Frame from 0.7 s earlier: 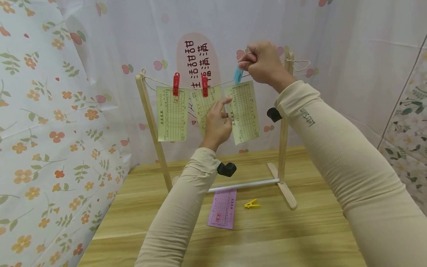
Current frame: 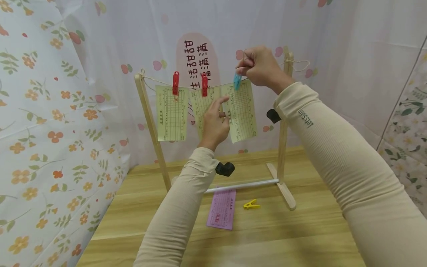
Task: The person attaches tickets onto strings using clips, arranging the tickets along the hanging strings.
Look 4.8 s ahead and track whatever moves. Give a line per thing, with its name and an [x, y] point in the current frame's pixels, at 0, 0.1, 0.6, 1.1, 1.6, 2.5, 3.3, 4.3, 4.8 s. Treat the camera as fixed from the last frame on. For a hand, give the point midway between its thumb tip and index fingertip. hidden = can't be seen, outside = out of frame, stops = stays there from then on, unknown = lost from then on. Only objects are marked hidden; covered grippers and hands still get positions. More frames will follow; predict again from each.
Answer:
left hand: [229, 107] [229, 107] [229, 107] [228, 107] [230, 107] [229, 109] [224, 116] [219, 151] [221, 177]
right hand: [249, 69] [249, 69] [248, 73] [239, 74] [240, 72] [247, 76] [254, 94] [252, 140] [251, 171]

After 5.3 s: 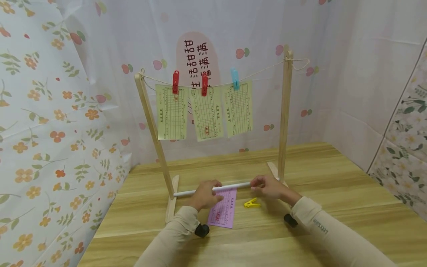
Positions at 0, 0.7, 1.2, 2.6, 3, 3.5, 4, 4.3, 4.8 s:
left hand: [225, 193] [227, 203] [229, 209] [226, 211] [226, 208] stops
right hand: [253, 188] [253, 202] [255, 204] [257, 209] [257, 209] [256, 207] [256, 204] [256, 203] [258, 200]

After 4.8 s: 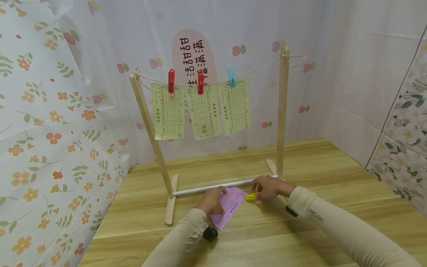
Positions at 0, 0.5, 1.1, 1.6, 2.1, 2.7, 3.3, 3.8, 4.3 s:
pink paper ticket: [228, 207] [229, 206] [233, 200] [234, 193] [237, 184] [241, 171] [244, 163] [247, 153] [252, 146]
yellow clothespin: [252, 197] [253, 193] [257, 188] [259, 185] [262, 181] [265, 175] [267, 170] [269, 164] [272, 156]
left hand: [227, 206] [229, 202] [229, 194] [231, 187] [234, 179] [238, 168] [241, 160] [244, 153] [248, 145]
right hand: [257, 198] [259, 193] [261, 184] [261, 179] [262, 175] [264, 169] [263, 164] [265, 157] [268, 150]

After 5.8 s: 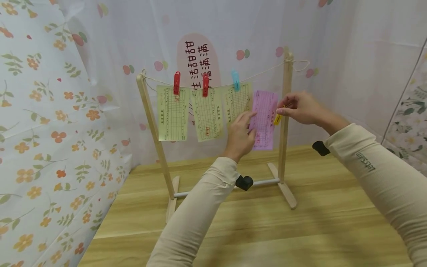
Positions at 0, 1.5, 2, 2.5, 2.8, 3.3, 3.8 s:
pink paper ticket: [264, 120] [271, 106] stops
yellow clothespin: [278, 118] [275, 65] [273, 62] [270, 68] [270, 71] stops
left hand: [258, 120] [265, 108] stops
right hand: [281, 111] [290, 54] [295, 51] [290, 57] [289, 60] [289, 61] [279, 66]

